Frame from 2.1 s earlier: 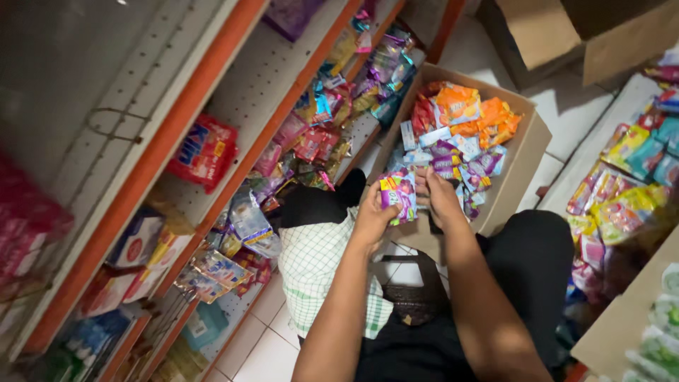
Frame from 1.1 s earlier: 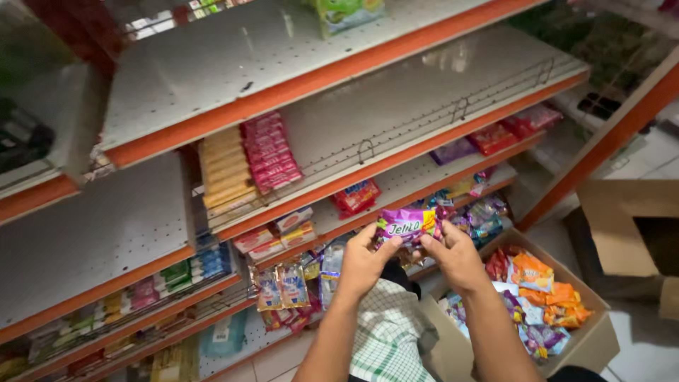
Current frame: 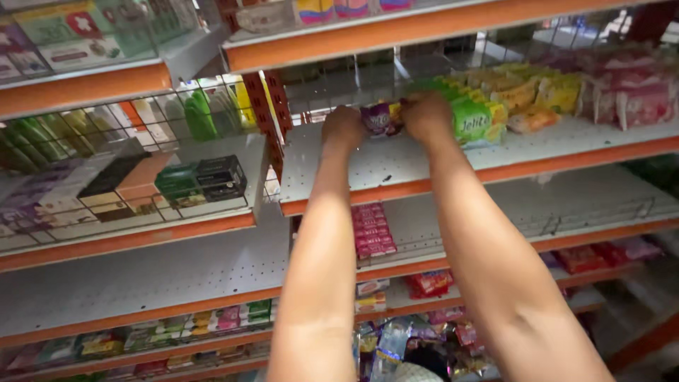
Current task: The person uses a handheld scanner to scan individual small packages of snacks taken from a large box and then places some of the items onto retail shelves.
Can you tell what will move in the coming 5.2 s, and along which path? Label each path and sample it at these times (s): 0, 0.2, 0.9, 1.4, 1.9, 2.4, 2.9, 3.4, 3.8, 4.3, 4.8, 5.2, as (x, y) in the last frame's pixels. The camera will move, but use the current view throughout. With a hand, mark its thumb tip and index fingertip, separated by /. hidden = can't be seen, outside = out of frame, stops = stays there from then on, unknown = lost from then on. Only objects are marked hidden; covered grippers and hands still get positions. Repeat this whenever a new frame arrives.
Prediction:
purple Jelita packet: (382, 119) (380, 112) (386, 99) (385, 103) (415, 102) hidden hidden hidden hidden hidden hidden hidden
white and green checkered cloth: (412, 375) (412, 375) (412, 375) (412, 375) (412, 375) (412, 375) (412, 375) (412, 375) outside outside outside outside
left hand: (369, 129)/(356, 127) (362, 111)/(356, 115) (374, 106)/(373, 107) (377, 116)/(378, 107) (419, 171)/(417, 152) outside outside outside outside outside outside outside
right hand: (402, 102)/(405, 102) (395, 106)/(403, 102) (394, 106)/(394, 101) (390, 117)/(391, 111) (471, 185)/(463, 169) outside outside outside outside outside outside outside

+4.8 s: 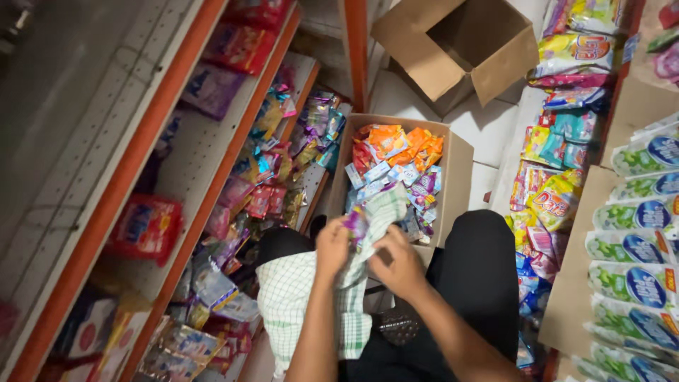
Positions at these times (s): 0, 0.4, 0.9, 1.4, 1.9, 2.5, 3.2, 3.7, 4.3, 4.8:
purple Jelita packet: (355, 224) (356, 231) (358, 241) (359, 250) (375, 250) (374, 245) hidden hidden hidden (366, 247)
white and green checkered cloth: (313, 292) (308, 299) (309, 302) (307, 305) (313, 305) (309, 307) (309, 302) (308, 303) stops
left hand: (344, 228)/(351, 221) (356, 239)/(365, 237) (355, 240)/(364, 235) (370, 252)/(369, 243) (375, 252)/(376, 252) (371, 249)/(371, 251) (363, 258)/(368, 252) (363, 254)/(365, 248) (368, 258)/(373, 254) (353, 244)/(361, 239)
right hand: (370, 256)/(378, 246) (370, 262)/(372, 239) (366, 266)/(368, 242) (371, 270)/(374, 241) (376, 265)/(376, 246) (382, 253)/(381, 243) (384, 249)/(380, 242) (383, 253)/(379, 246) (382, 252)/(380, 242) (378, 264)/(377, 253)

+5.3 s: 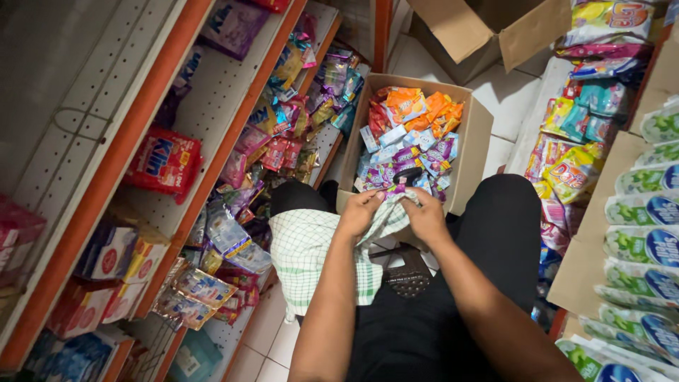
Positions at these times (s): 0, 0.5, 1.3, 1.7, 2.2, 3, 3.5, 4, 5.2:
purple Jelita packet: (393, 192) (394, 193) (383, 194) (376, 189) (375, 182) (368, 185) (374, 188) (378, 188) (385, 195)
left hand: (384, 196)/(388, 195) (387, 197)/(390, 198) (375, 189)/(377, 189) (366, 184)/(377, 185) (360, 184)/(373, 183) (345, 178)/(360, 177) (372, 187)/(377, 181) (377, 190)/(380, 183) (385, 196)/(388, 183)
right hand: (402, 200)/(401, 191) (402, 199)/(403, 192) (405, 196)/(404, 194) (403, 196)/(403, 184) (368, 222)/(376, 191) (377, 213)/(384, 184) (398, 196)/(403, 184) (404, 193)/(397, 198) (409, 190)/(403, 193)

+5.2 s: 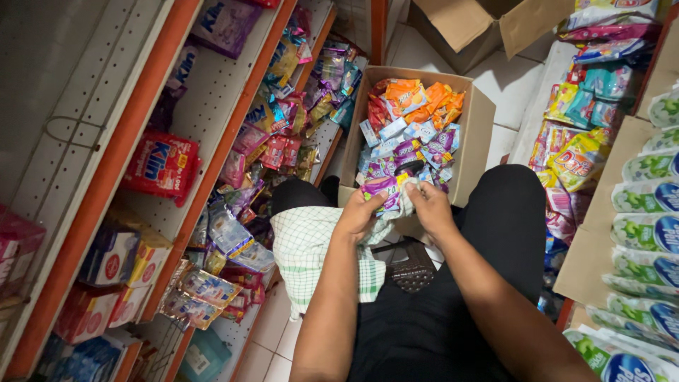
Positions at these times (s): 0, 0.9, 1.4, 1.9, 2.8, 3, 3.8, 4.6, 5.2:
purple Jelita packet: (386, 193) (387, 195) (385, 191) (385, 191) (388, 196) (388, 196) (385, 197) (376, 182) (374, 186)
left hand: (386, 194)/(389, 182) (393, 203)/(397, 190) (380, 189)/(389, 181) (377, 186)/(388, 181) (394, 201)/(396, 188) (395, 203)/(398, 190) (374, 188)/(387, 187) (362, 183)/(378, 178) (351, 182)/(371, 182)
right hand: (411, 187)/(404, 191) (418, 182)/(410, 191) (411, 185)/(412, 196) (413, 185)/(411, 187) (408, 189)/(403, 188) (413, 184)/(407, 188) (412, 188)/(410, 189) (372, 218)/(383, 186) (371, 211)/(381, 178)

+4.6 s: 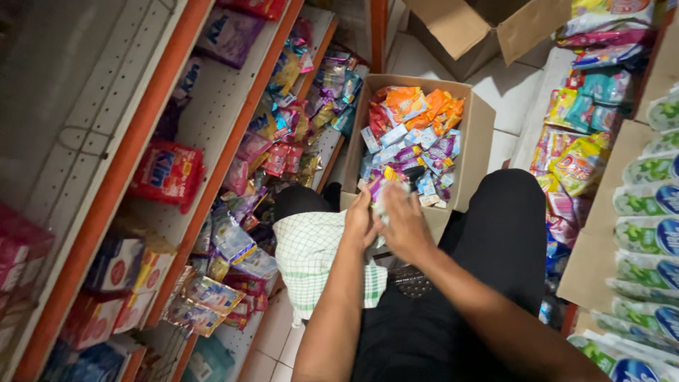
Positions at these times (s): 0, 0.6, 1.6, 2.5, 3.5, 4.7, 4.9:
left hand: (365, 186)/(380, 181) (354, 185)/(374, 185) (360, 185)/(371, 175) (349, 184)/(369, 179) (367, 191)/(374, 174) (368, 186)/(375, 182) (373, 186)/(383, 186)
right hand: (376, 222)/(385, 189) (374, 214)/(384, 181) (381, 218)/(393, 184) (370, 228)/(379, 192) (388, 219)/(382, 197) (416, 194)/(415, 184) (388, 210)/(385, 188)

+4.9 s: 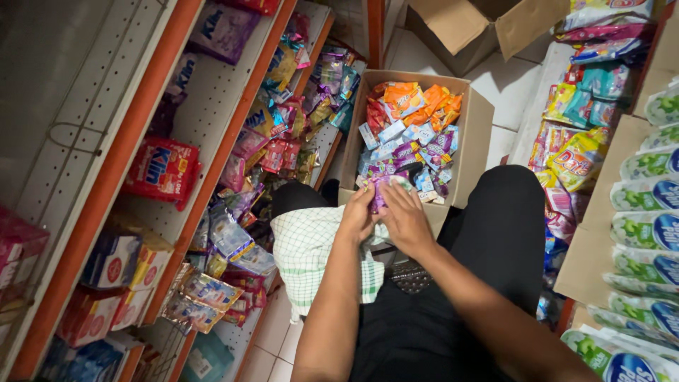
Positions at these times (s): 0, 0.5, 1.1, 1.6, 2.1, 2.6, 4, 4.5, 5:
left hand: (371, 183)/(381, 182) (374, 188)/(382, 182) (363, 181)/(374, 173) (358, 179)/(374, 168) (354, 179)/(372, 167) (360, 183)/(374, 177) (357, 180)/(390, 178) stops
right hand: (387, 207)/(384, 185) (405, 197)/(404, 186) (368, 226)/(372, 196) (370, 217)/(379, 185) (370, 216)/(373, 187) (390, 206)/(397, 175) (375, 215)/(384, 183) (384, 201)/(390, 175) (373, 223)/(375, 194)

